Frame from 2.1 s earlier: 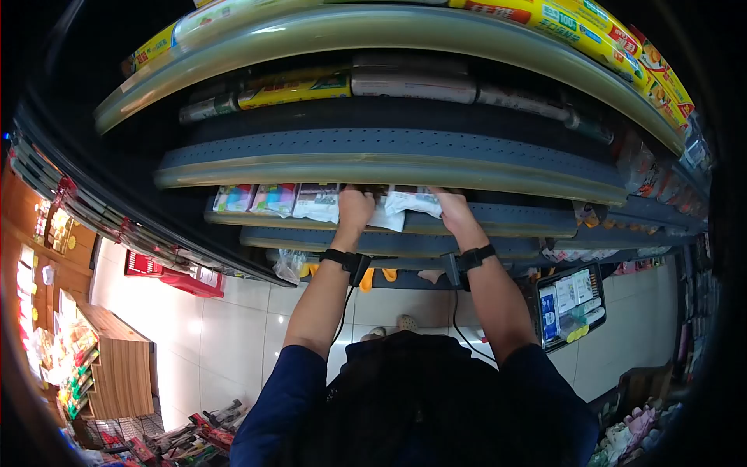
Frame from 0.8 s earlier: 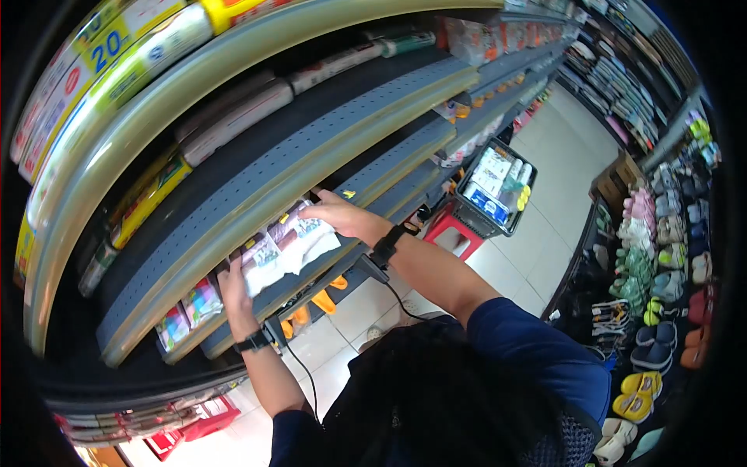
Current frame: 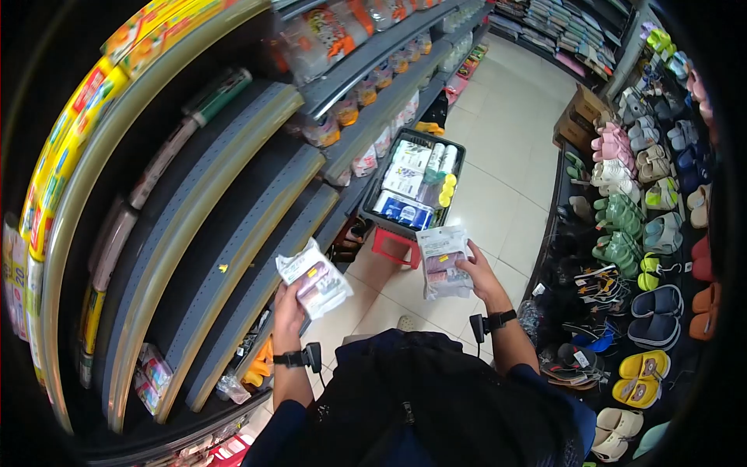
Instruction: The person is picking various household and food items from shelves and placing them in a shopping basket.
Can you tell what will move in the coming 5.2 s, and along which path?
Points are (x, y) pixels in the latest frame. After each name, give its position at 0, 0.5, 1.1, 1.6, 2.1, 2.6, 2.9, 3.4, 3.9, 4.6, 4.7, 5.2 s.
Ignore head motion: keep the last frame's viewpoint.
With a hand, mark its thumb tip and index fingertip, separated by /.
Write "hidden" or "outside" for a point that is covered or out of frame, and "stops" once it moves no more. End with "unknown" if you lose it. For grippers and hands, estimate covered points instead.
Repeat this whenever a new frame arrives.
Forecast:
white pack of brownish bag rolls: (314, 280) (401, 185) (406, 135) (413, 107) (413, 107) (413, 107) (413, 107) (413, 117) (411, 117) (428, 120) stops
white pack of brownish bag rolls: (445, 262) (497, 259) (504, 227) (493, 195) (443, 152) (408, 137) (404, 143) (418, 141) stops
white pack of brownish bag rolls: hidden hidden hidden hidden (427, 149) (402, 156) (401, 166) (405, 165) (401, 165) (400, 168) (401, 168) (419, 165)
left hand: (299, 278)/(298, 267) (381, 190)/(386, 187) (393, 151)/(394, 156) (408, 150)/(409, 155) (432, 164)/(434, 165) (403, 170)/(396, 172) (397, 183)/(390, 188) (398, 180)/(392, 188) (395, 182)/(390, 193) (393, 184)/(386, 194) (391, 186)/(384, 195) (400, 220)/(393, 226)
right hand: (458, 261)/(465, 238) (506, 263)/(514, 248) (513, 236)/(524, 228) (503, 200)/(512, 199) (456, 152)/(453, 151) (414, 162)/(409, 139) (411, 160)/(404, 148) (422, 144)/(416, 123) (411, 142)/(403, 129) (429, 142)/(423, 134) (439, 146)/(433, 139) (451, 164)/(442, 160)

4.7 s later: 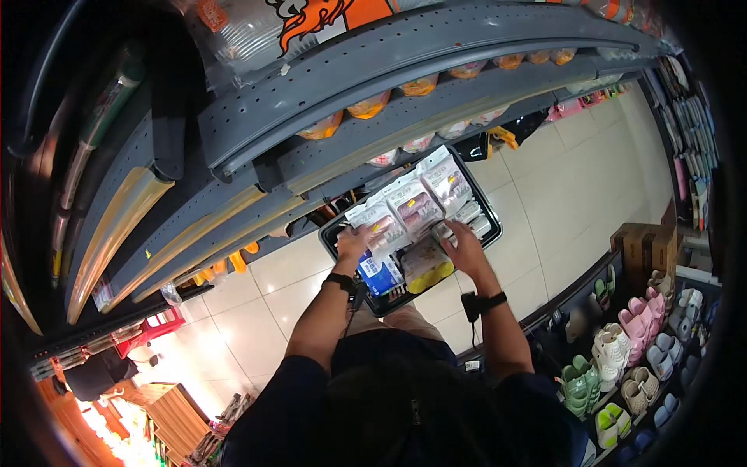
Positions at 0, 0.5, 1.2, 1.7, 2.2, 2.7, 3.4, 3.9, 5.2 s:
red-and-white pack of multicolored rolls: hidden hidden (100, 295) (100, 295) (100, 295) (100, 295) (102, 296) (103, 297) (177, 318)
red-and-white pack of multicolored rolls: hidden hidden (106, 287) (106, 287) (106, 287) (106, 287) (107, 291) (106, 296) (278, 401)
left hand: (365, 225)/(355, 223) (336, 282)/(331, 275) (263, 361)/(257, 348) (225, 396)/(222, 388) (203, 394)/(202, 389) (148, 360)/(147, 355) (96, 299)/(95, 295) (91, 293)/(90, 286) (172, 326)/(174, 314)
right hand: (444, 238)/(447, 219) (427, 282)/(427, 264) (335, 344)/(330, 325) (252, 371)/(243, 354) (190, 354)/(183, 340) (126, 321)/(117, 307) (98, 285)/(103, 276) (97, 293)/(98, 283) (275, 412)/(284, 412)

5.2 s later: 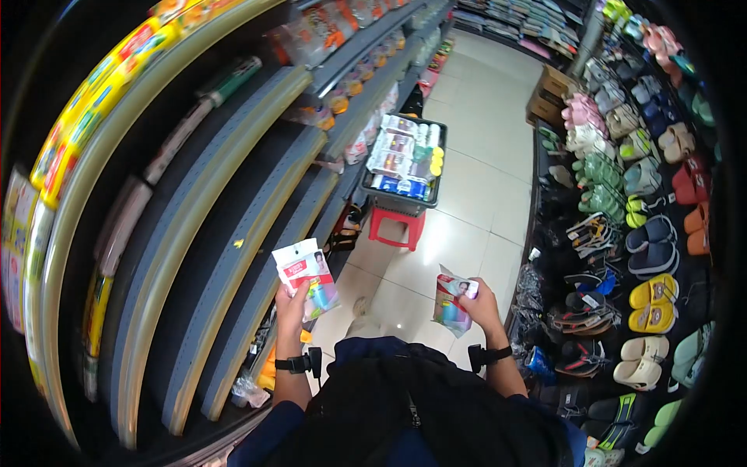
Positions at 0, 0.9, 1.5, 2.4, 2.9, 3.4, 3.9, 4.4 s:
red-and-white pack of multicolored rolls: (306, 280) (321, 192) (311, 190) (403, 152) (412, 189) (414, 185) (413, 178) (418, 176)
red-and-white pack of multicolored rolls: (454, 301) (431, 175) (419, 144) stops
left hand: (307, 280)/(302, 272) (323, 180)/(320, 176) (317, 176)/(312, 172) (402, 134)/(400, 130) (365, 141)/(360, 141) (354, 161)/(348, 160) (347, 169)/(342, 166) (360, 175)/(356, 172)
right hand: (462, 294)/(467, 287) (435, 177)/(442, 177) (422, 142)/(433, 142) (413, 133)/(410, 130) (427, 178)/(429, 181) (432, 169)/(434, 172) (427, 168)/(428, 166) (442, 175)/(443, 170)

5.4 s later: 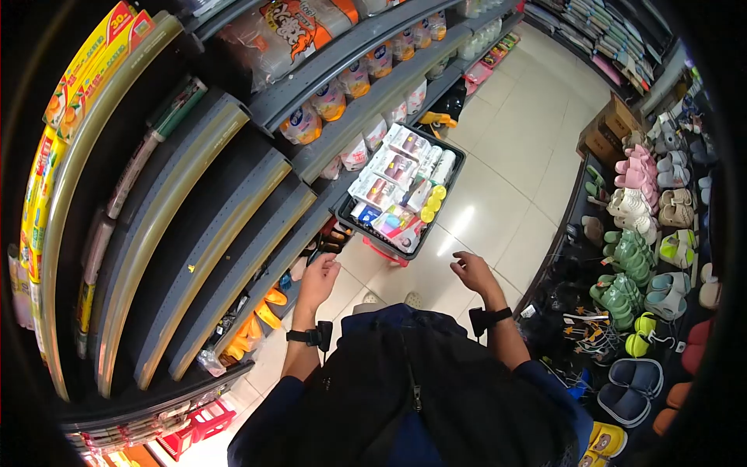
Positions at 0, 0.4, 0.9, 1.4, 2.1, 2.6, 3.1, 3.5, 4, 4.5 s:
red-and-white pack of multicolored rolls: (398, 225) (398, 225) (413, 221) (405, 210) (362, 255) (319, 284) (297, 271) (259, 226) (243, 189) (252, 184)
red-and-white pack of multicolored rolls: (418, 196) (418, 196) (418, 196) (418, 196) (418, 196) (430, 192) (434, 194) (436, 194) (419, 200) (402, 215)
left hand: (338, 263)/(334, 253) (310, 280)/(305, 272) (314, 302)/(307, 298) (346, 260)/(332, 250) (353, 255)/(353, 259) (310, 287)/(311, 285) (279, 276)/(276, 271) (227, 227)/(227, 221) (207, 176)/(214, 172) (234, 173)/(232, 172)
right hand: (453, 262)/(456, 253) (429, 256)/(436, 251) (424, 234)/(426, 240) (408, 213)/(405, 210) (401, 197)/(408, 197) (420, 189)/(430, 201) (426, 189)/(431, 200) (443, 177)/(444, 183) (441, 196)/(432, 197) (423, 212)/(417, 212)

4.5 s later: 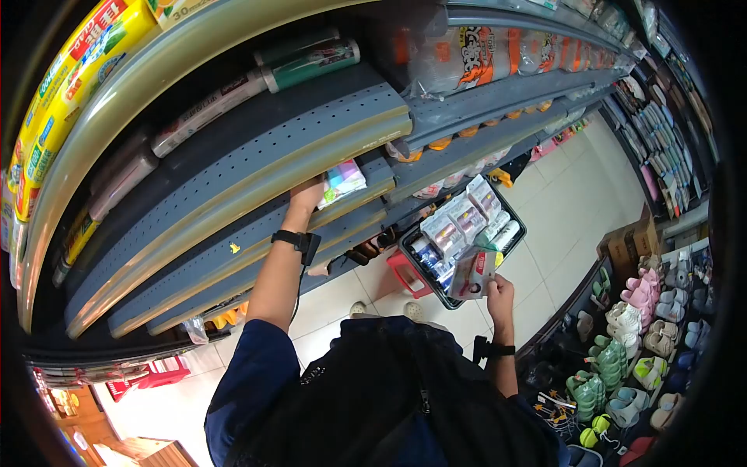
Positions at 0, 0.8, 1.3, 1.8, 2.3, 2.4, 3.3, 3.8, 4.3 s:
red-and-white pack of multicolored rolls: (473, 274) (399, 260) (286, 209) (292, 204) (287, 204) (286, 204) (292, 206) stops
left hand: (328, 161)/(321, 156) (373, 269)/(374, 238) (265, 205)/(270, 200) (276, 205)/(268, 196) (316, 205)/(302, 187) (320, 201)/(304, 182) (355, 185)/(357, 164) (372, 248)/(363, 222) (359, 313)/(340, 302)
right hand: (492, 280)/(485, 277) (435, 237)/(426, 236) (405, 215)/(394, 222) (423, 246)/(416, 249) (424, 256)/(420, 258) (425, 258)/(421, 259) (438, 273)/(433, 273) (460, 268)/(455, 270) (448, 234)/(448, 247)

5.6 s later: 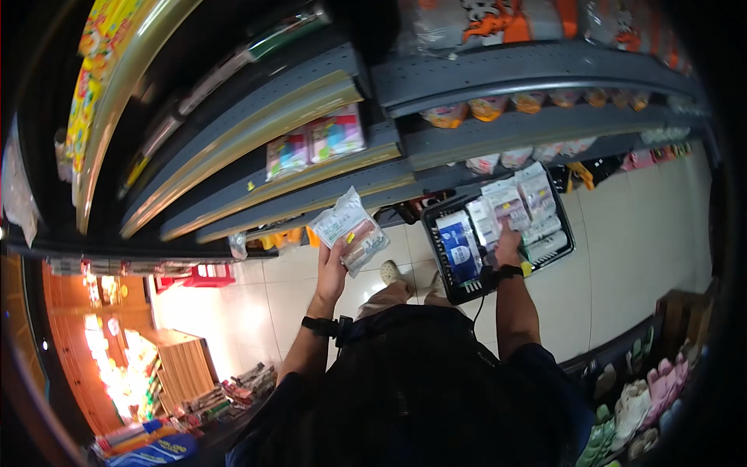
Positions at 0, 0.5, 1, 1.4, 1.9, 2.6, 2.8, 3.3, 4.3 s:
white pack of brownish bag rolls: (505, 205) (515, 204) (508, 212) (488, 257) (387, 240) (217, 198) (229, 187) (228, 189) (219, 192)
white pack of brownish bag rolls: (350, 232) (273, 249) (241, 199) (254, 177) (229, 187) (229, 187) (229, 187) (229, 187) (234, 182)
left hand: (337, 238)/(337, 223) (265, 256)/(260, 250) (228, 198)/(232, 189) (239, 163)/(245, 159) (229, 186)/(231, 184) (204, 183)/(209, 175) (216, 173)/(219, 169) (225, 177)/(221, 168) (259, 172)/(255, 155)
right hand: (502, 215)/(507, 219) (507, 215)/(514, 220) (515, 225)/(513, 232) (497, 259)/(493, 261) (409, 257)/(412, 247) (242, 247)/(245, 235) (257, 238)/(262, 226) (305, 238)/(309, 227) (321, 245)/(327, 234)

